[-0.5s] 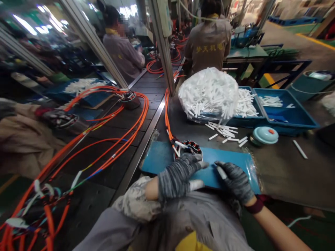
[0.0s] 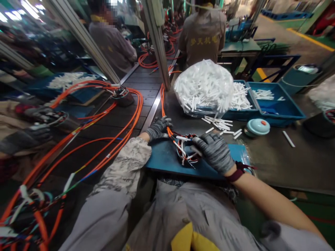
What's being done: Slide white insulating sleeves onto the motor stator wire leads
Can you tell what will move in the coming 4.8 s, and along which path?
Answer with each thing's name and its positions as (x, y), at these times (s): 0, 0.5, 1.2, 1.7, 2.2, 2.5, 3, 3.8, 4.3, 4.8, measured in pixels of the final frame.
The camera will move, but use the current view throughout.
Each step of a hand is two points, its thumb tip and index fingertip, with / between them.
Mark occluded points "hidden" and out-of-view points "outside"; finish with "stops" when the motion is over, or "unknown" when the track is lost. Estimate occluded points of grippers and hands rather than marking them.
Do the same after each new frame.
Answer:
left hand: (168, 137)/(171, 127) (165, 131)/(166, 129) (159, 128)/(158, 124) (165, 102)/(164, 100) (143, 122)/(143, 120) (174, 137)/(176, 124) (193, 139)/(193, 136) (184, 146)/(185, 144) (190, 145)/(189, 146) (192, 143)/(188, 143)
right hand: (193, 146)/(194, 140) (204, 141)/(207, 144) (215, 150)/(211, 147) unknown

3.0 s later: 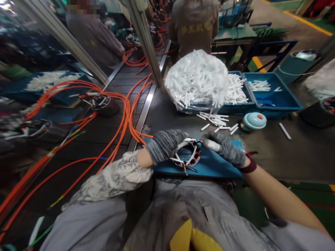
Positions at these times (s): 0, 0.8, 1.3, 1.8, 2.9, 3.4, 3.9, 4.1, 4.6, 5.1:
motor stator with orange cables: (186, 153) (184, 155) (184, 155) (187, 154) (185, 156) (184, 154) (182, 153) (183, 153) (185, 153) (180, 144)
left hand: (186, 140)/(187, 135) (177, 148)/(179, 144) (184, 146)/(183, 147) (186, 143)/(182, 143) (188, 148)/(184, 146) (167, 143)/(169, 140) (169, 148)/(169, 145) (169, 145)/(167, 143) (184, 167)/(188, 156) (191, 156)/(185, 134)
right hand: (203, 142)/(203, 143) (183, 151)/(180, 147) (183, 147)/(181, 145) (190, 145)/(187, 143) (190, 147)/(187, 146) (189, 142)/(189, 144) (179, 151)/(180, 148) (181, 149)/(183, 147) (202, 128)/(199, 127) (207, 137)/(205, 133)

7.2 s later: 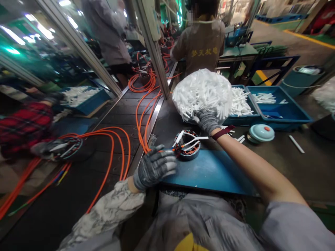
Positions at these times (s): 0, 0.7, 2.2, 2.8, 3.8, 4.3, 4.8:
motor stator with orange cables: (186, 144) (186, 144) (186, 144) (186, 144) (166, 143) (136, 136) (95, 127)
white insulating sleeve: (202, 138) (202, 138) (202, 138) (202, 138) (179, 135) hidden hidden
white insulating sleeve: hidden (225, 156) (210, 167) (215, 165) (185, 157) hidden hidden
left hand: (175, 168)/(177, 165) (194, 176)/(195, 166) (201, 168)/(200, 164) (197, 163)/(198, 157) (175, 146)/(166, 138) unknown
right hand: (194, 117)/(194, 113) (226, 157)/(222, 153) (218, 167)/(213, 163) (225, 153)/(212, 160) (228, 174)/(221, 170) (230, 175)/(219, 172) (231, 175)/(219, 171)

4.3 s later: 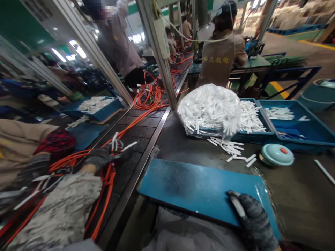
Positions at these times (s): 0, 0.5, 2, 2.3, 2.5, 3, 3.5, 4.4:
motor stator with orange cables: (139, 156) (94, 147) stops

